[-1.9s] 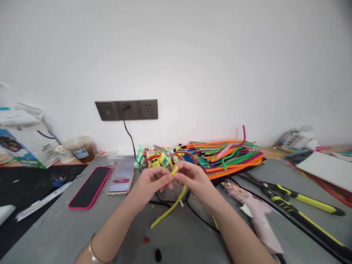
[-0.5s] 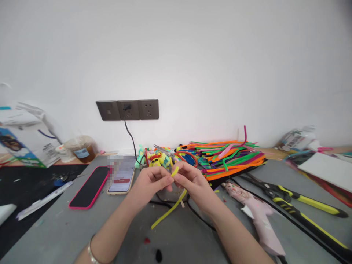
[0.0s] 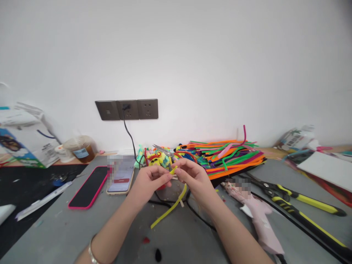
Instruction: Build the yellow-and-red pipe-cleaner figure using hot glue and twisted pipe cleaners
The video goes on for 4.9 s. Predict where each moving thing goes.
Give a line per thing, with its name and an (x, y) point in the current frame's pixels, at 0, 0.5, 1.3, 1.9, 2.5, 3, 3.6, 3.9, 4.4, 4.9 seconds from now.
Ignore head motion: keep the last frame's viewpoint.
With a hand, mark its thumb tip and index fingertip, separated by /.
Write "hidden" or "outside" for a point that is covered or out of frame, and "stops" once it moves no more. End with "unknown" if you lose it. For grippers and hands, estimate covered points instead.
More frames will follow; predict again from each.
short yellow pipe cleaner piece: (173, 171) (172, 169) (172, 169) (172, 171) (178, 182) (173, 176) stops
left hand: (174, 174)/(169, 182) (171, 169)/(166, 174) (173, 170)/(168, 175) (172, 173)/(170, 176) (177, 184)/(176, 185) (171, 177)/(170, 178) (168, 175)/(164, 179) (169, 175)/(165, 175) (171, 175)/(169, 175) (171, 176)/(171, 177)
right hand: (175, 168)/(174, 169) (177, 166)/(177, 167) (178, 167)/(183, 168) (176, 167)/(176, 170) (179, 178)/(179, 176) (174, 171)/(170, 173) (170, 178)/(169, 175) (172, 176)/(170, 175) (172, 174)/(173, 175) (172, 172)/(173, 175)

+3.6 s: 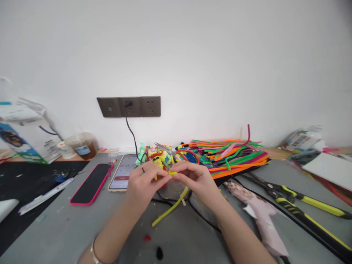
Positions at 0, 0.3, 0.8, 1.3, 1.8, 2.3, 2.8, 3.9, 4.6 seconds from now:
short yellow pipe cleaner piece: (172, 174) (172, 173) (173, 173) (175, 173) (175, 173) (176, 178) (181, 196) (174, 173) (183, 190)
left hand: (170, 174)/(166, 178) (171, 173)/(167, 173) (173, 174)/(171, 173) (173, 175)/(174, 175) (172, 174)/(173, 175) (175, 178)/(173, 180) (180, 196)/(179, 200) (172, 176)/(170, 177) (181, 191)/(180, 192)
right hand: (173, 177)/(171, 173) (174, 175)/(172, 173) (174, 173)/(175, 173) (175, 170)/(175, 174) (176, 171)/(177, 173) (176, 175)/(178, 178) (181, 196)/(182, 195) (177, 170)/(175, 169) (182, 185)/(181, 185)

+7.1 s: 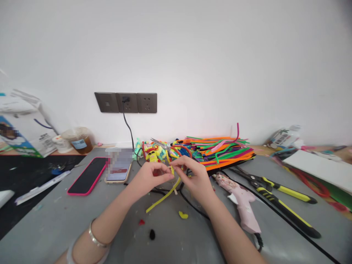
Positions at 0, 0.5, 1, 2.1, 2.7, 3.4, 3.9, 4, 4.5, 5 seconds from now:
short yellow pipe cleaner piece: (172, 170) (173, 169) (172, 168) (170, 167) (167, 174) (167, 165) (169, 169) (170, 169) (169, 167) (169, 165)
left hand: (174, 176)/(169, 180) (172, 168)/(169, 179) (171, 170)/(167, 176) (169, 169)/(166, 174) (168, 177)/(164, 181) (167, 161)/(167, 166) (168, 166)/(166, 169) (168, 167)/(166, 170) (168, 165)/(165, 170) (168, 162)/(165, 167)
right hand: (176, 166)/(171, 169) (178, 164)/(175, 167) (176, 164)/(175, 168) (176, 164)/(174, 169) (171, 171)/(170, 173) (170, 163)/(172, 168) (175, 166)/(172, 170) (176, 166)/(173, 170) (174, 166)/(176, 171) (173, 165)/(175, 170)

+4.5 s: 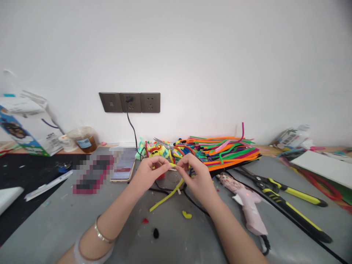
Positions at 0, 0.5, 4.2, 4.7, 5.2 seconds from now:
short yellow pipe cleaner piece: (173, 166) (172, 164) (188, 203) (190, 193) (187, 185)
black and yellow shears: (271, 188) (271, 188) (305, 206) (300, 208) (300, 208)
left hand: (172, 164)/(169, 170) (172, 161)/(169, 167) (192, 203)/(183, 207) (195, 194)/(184, 198) (190, 185)/(182, 190)
right hand: (178, 165)/(180, 171) (177, 164)/(178, 170) (292, 206)/(298, 198) (201, 201)/(196, 195) (189, 187)/(185, 188)

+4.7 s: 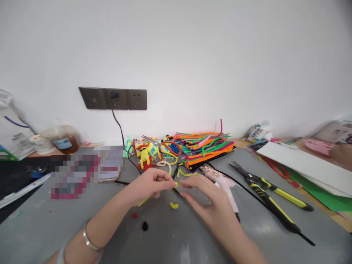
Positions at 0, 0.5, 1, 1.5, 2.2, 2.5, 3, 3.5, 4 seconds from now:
short yellow pipe cleaner piece: (174, 206) (174, 206) (174, 206) (174, 206) (175, 207) (172, 189) (172, 176) stops
short yellow pipe cleaner piece: (175, 184) (173, 177) (176, 177) (175, 179) (178, 174) (176, 175) (175, 178) (178, 174) (174, 175)
left hand: (180, 184)/(170, 189) (176, 176)/(169, 183) (174, 178)/(166, 180) (178, 181)/(169, 183) (172, 211)/(173, 212) (169, 192)/(170, 194) (173, 180)/(172, 176) (175, 175)/(172, 175) (175, 176)/(170, 176)
right hand: (185, 189)/(181, 185) (175, 179)/(171, 180) (177, 178)/(174, 181) (177, 179)/(174, 183) (179, 175)/(178, 177) (176, 178)/(175, 179) (173, 180)/(175, 182) (177, 176)/(177, 177) (177, 177)/(171, 178)

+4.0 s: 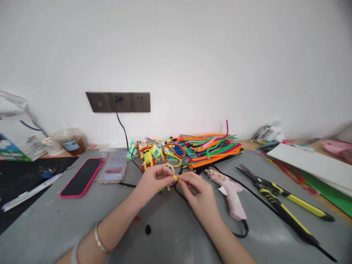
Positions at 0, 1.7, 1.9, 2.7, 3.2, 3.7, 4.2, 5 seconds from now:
short yellow pipe cleaner piece: (175, 178) (182, 194) (181, 194) (182, 188) (183, 192) (183, 190) (185, 191) (193, 204)
short yellow pipe cleaner piece: (178, 178) (194, 192) stops
pink hot glue gun: (230, 188) (230, 188) (230, 188) (230, 188) (239, 195) (249, 201) (233, 201) (213, 188)
left hand: (179, 179)/(173, 178) (179, 196)/(182, 196) (178, 196)/(181, 195) (179, 190)/(180, 189) (183, 191)/(180, 192) (183, 190)/(181, 190) (185, 194)/(181, 193) (190, 203)/(194, 204)

